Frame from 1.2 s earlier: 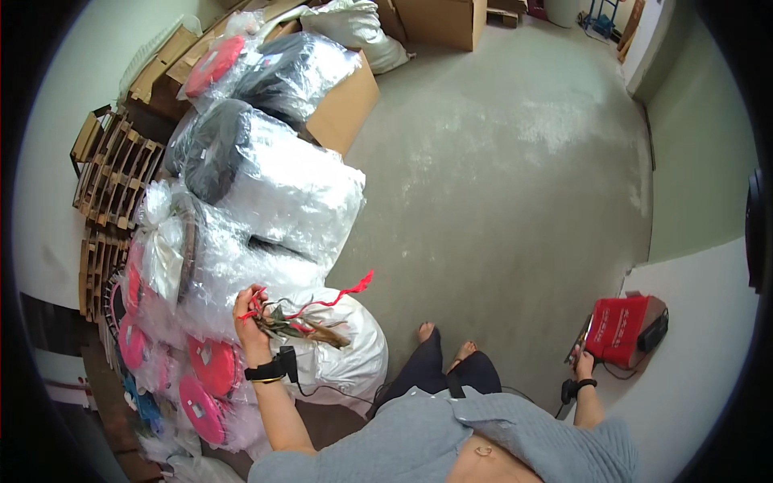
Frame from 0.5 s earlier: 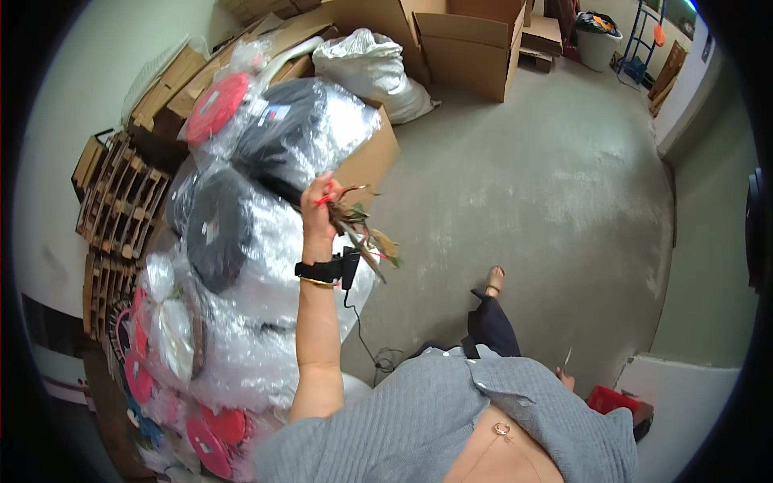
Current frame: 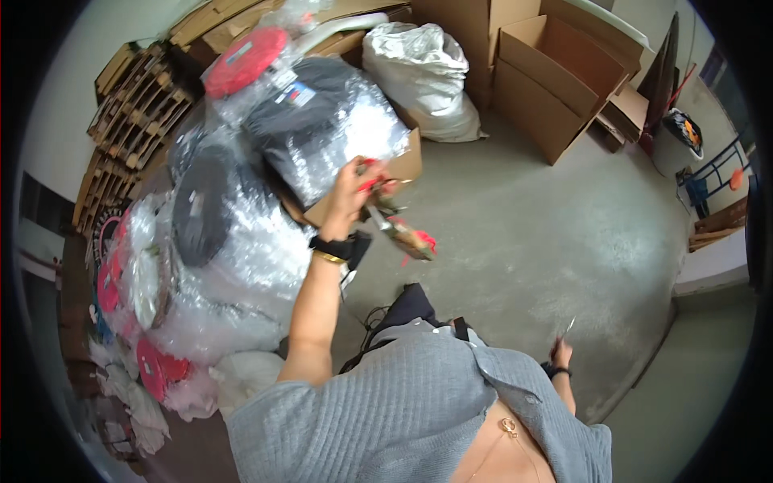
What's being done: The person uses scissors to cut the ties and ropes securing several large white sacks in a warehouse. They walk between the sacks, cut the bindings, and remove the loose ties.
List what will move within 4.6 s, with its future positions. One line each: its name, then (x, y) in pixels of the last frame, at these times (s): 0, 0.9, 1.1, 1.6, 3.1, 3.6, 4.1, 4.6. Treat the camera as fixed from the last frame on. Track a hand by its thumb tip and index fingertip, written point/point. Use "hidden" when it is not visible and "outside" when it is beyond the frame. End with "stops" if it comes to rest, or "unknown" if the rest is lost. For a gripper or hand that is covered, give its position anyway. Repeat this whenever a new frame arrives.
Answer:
bundle of red and green cut ties: (391, 216) outside outside (408, 39) (408, 53) (408, 53) (408, 53) hidden
metal scissors: (565, 332) (565, 199) (563, 179) (570, 141) hidden hidden (382, 215) (311, 327)
left hand: (380, 162)/(380, 165) outside outside (393, 24)/(389, 30) (393, 71)/(381, 73) (379, 238)/(361, 248) (360, 403)/(351, 411) (399, 453)/(401, 451)
right hand: (559, 335)/(555, 346) (556, 209)/(557, 216) (562, 184)/(561, 191) (565, 142)/(568, 152) (533, 131)/(538, 137) (479, 128)/(489, 133) (387, 219)/(397, 208) (315, 333)/(320, 320)

